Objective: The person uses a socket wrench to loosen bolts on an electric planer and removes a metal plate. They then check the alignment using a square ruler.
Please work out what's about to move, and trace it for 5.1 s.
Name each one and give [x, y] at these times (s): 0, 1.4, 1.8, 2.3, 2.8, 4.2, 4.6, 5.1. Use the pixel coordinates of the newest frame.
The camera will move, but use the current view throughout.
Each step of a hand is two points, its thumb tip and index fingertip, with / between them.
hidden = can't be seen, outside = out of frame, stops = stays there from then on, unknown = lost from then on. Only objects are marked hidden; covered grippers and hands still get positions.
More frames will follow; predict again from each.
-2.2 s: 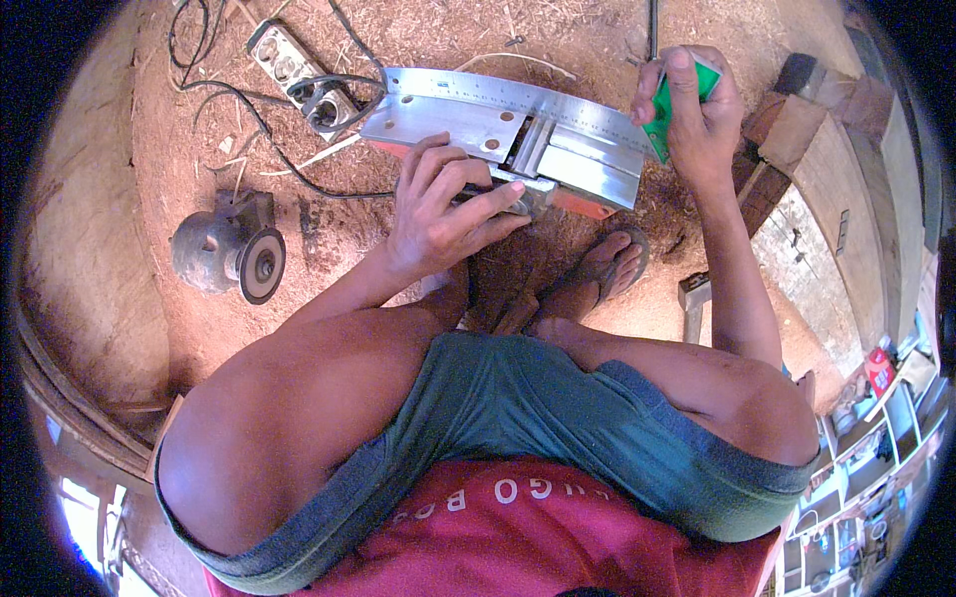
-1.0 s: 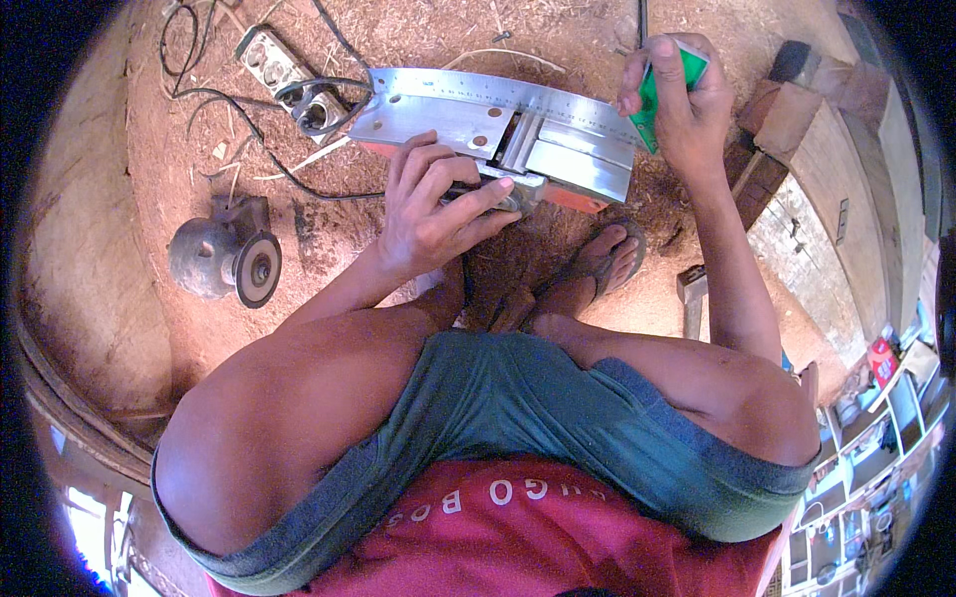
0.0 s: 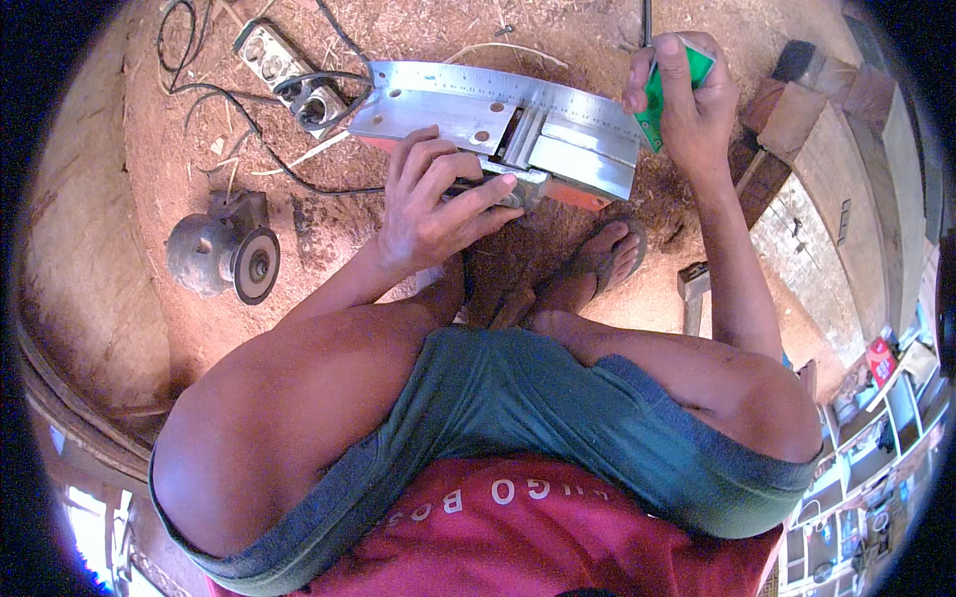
steel try square with green handle: [568, 101] [567, 101] [569, 101] [566, 101] [566, 102] [532, 142] stops
right hand: [665, 40]/[656, 47] [665, 41]/[658, 47] [665, 39]/[659, 50] [665, 38]/[659, 48] [664, 40]/[658, 51] [678, 77]/[662, 81] [677, 78]/[663, 81] [678, 81]/[664, 90]

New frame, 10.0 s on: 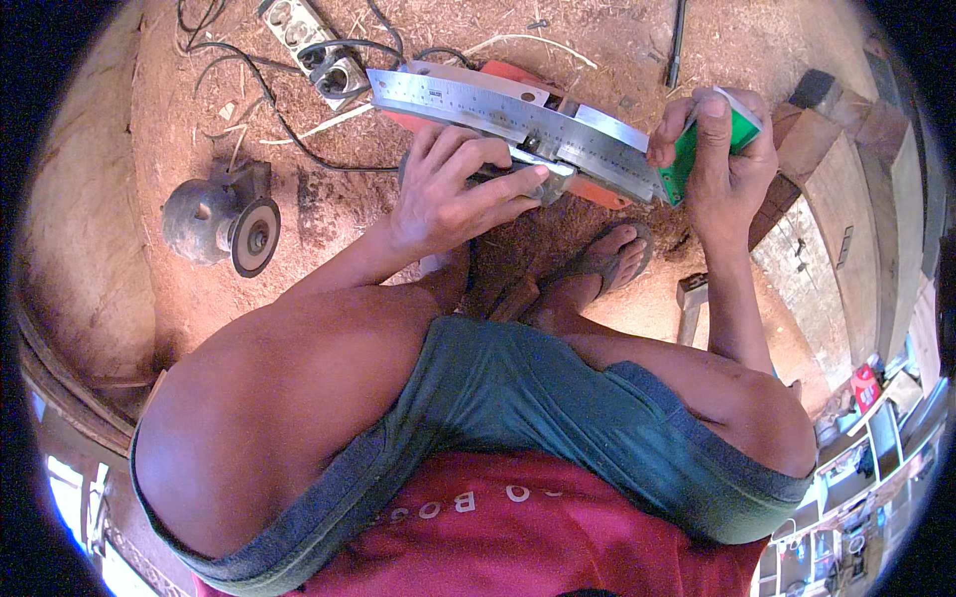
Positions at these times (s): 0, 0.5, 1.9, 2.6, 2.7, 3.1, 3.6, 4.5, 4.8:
steel try square with green handle: [568, 133] [588, 97] [614, 26] stops
orange electric planer with metal sole: [511, 142] [518, 130] [513, 121] stops
left hand: [523, 202]/[540, 176] [525, 203]/[538, 174] [520, 204]/[539, 175] [519, 204]/[542, 178] [516, 202]/[544, 179] [501, 203]/[550, 188] [501, 205]/[545, 192] [505, 204]/[545, 185] [516, 207]/[539, 176]
right hand: [706, 97]/[696, 101] [763, 94]/[733, 94] [572, 151]/[544, 139] [559, 144]/[548, 133] [558, 143]/[548, 133] [563, 143]/[554, 139] [565, 138]/[555, 131] [576, 106]/[568, 98] [575, 103]/[560, 101]

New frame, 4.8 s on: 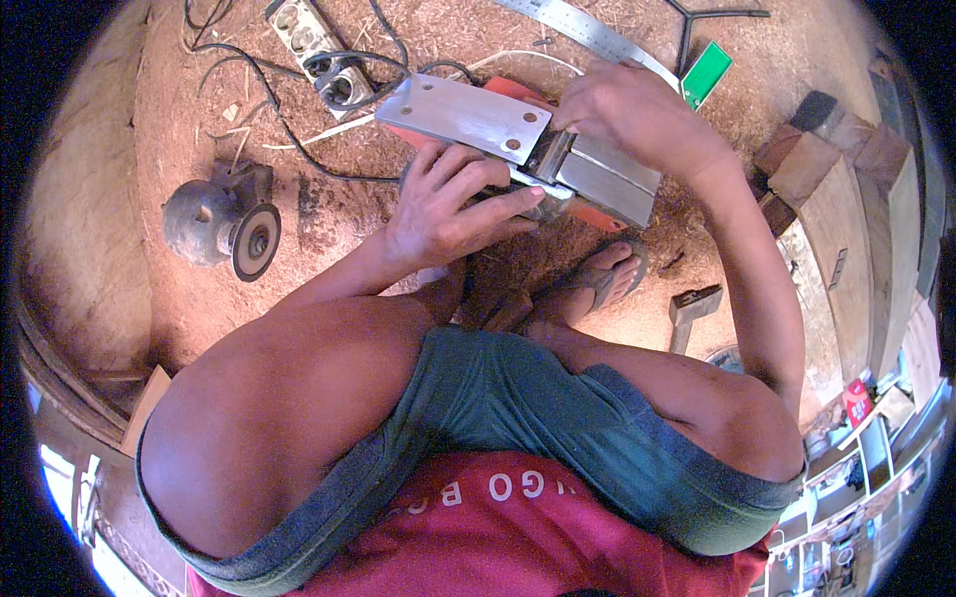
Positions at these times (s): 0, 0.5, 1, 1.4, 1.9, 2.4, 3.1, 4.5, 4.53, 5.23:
steel try square with green handle: [617, 46] [617, 46] [631, 57] [639, 48] [597, 106] [581, 109] [580, 113] [617, 131] stops
orange electric planer with metal sole: [517, 142] [515, 141] [522, 143] [520, 141] [517, 143] [516, 145] [518, 145] [541, 150] stops
right hand: [577, 123]/[563, 120] [578, 124]/[565, 120] [691, 51]/[734, 42] [729, 63]/[726, 59] [744, 95]/[724, 96] [717, 85]/[700, 90] [710, 95]/[691, 98] [750, 145]/[731, 143] stops

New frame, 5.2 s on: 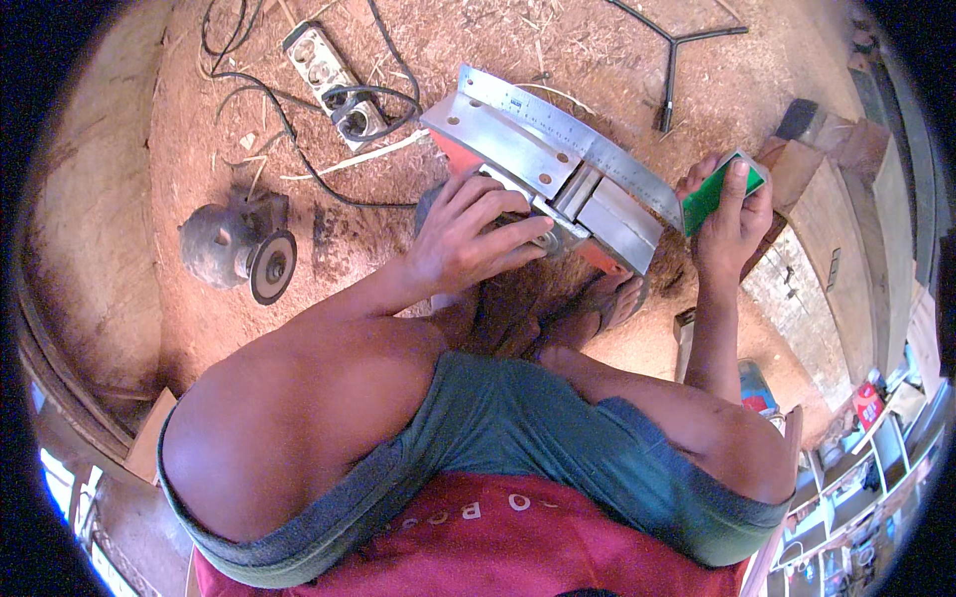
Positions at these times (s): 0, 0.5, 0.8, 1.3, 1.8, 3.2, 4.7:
right hand: [738, 160]/[717, 165] [735, 165]/[716, 164] [725, 165]/[709, 166] stops

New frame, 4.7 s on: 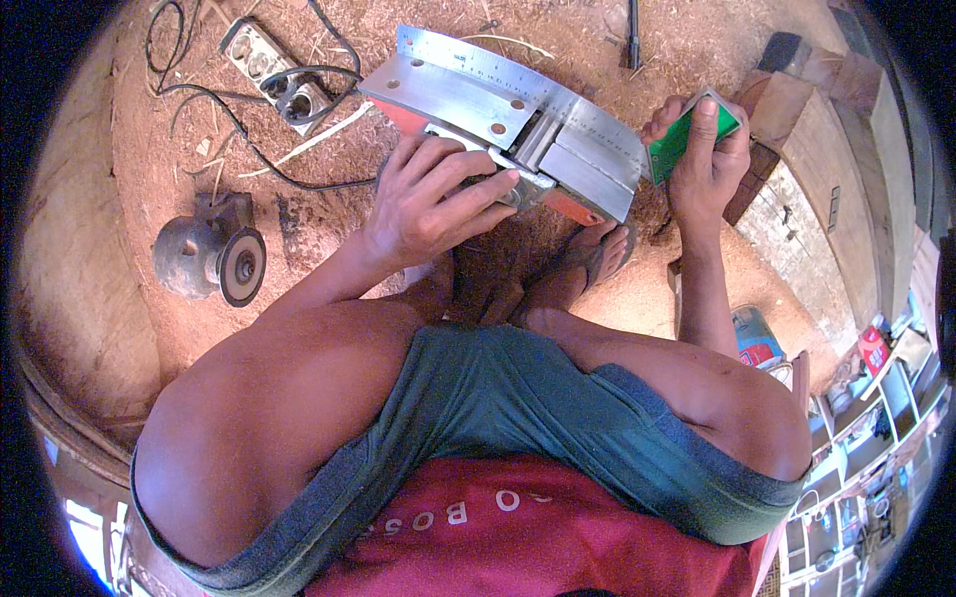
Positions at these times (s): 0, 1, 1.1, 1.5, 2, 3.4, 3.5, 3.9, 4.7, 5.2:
steel try square with green handle: [568, 106] [566, 108] [567, 109] [569, 108] [568, 107] [570, 108] [570, 107] [566, 130] [548, 139] [549, 141]
right hand: [702, 102]/[688, 102] [701, 102]/[689, 105] [703, 102]/[690, 104] [702, 100]/[690, 103] [703, 102]/[691, 102] [706, 103]/[693, 107] [704, 101]/[692, 106] [729, 129]/[710, 129] [712, 142]/[695, 145] [710, 144]/[697, 149]

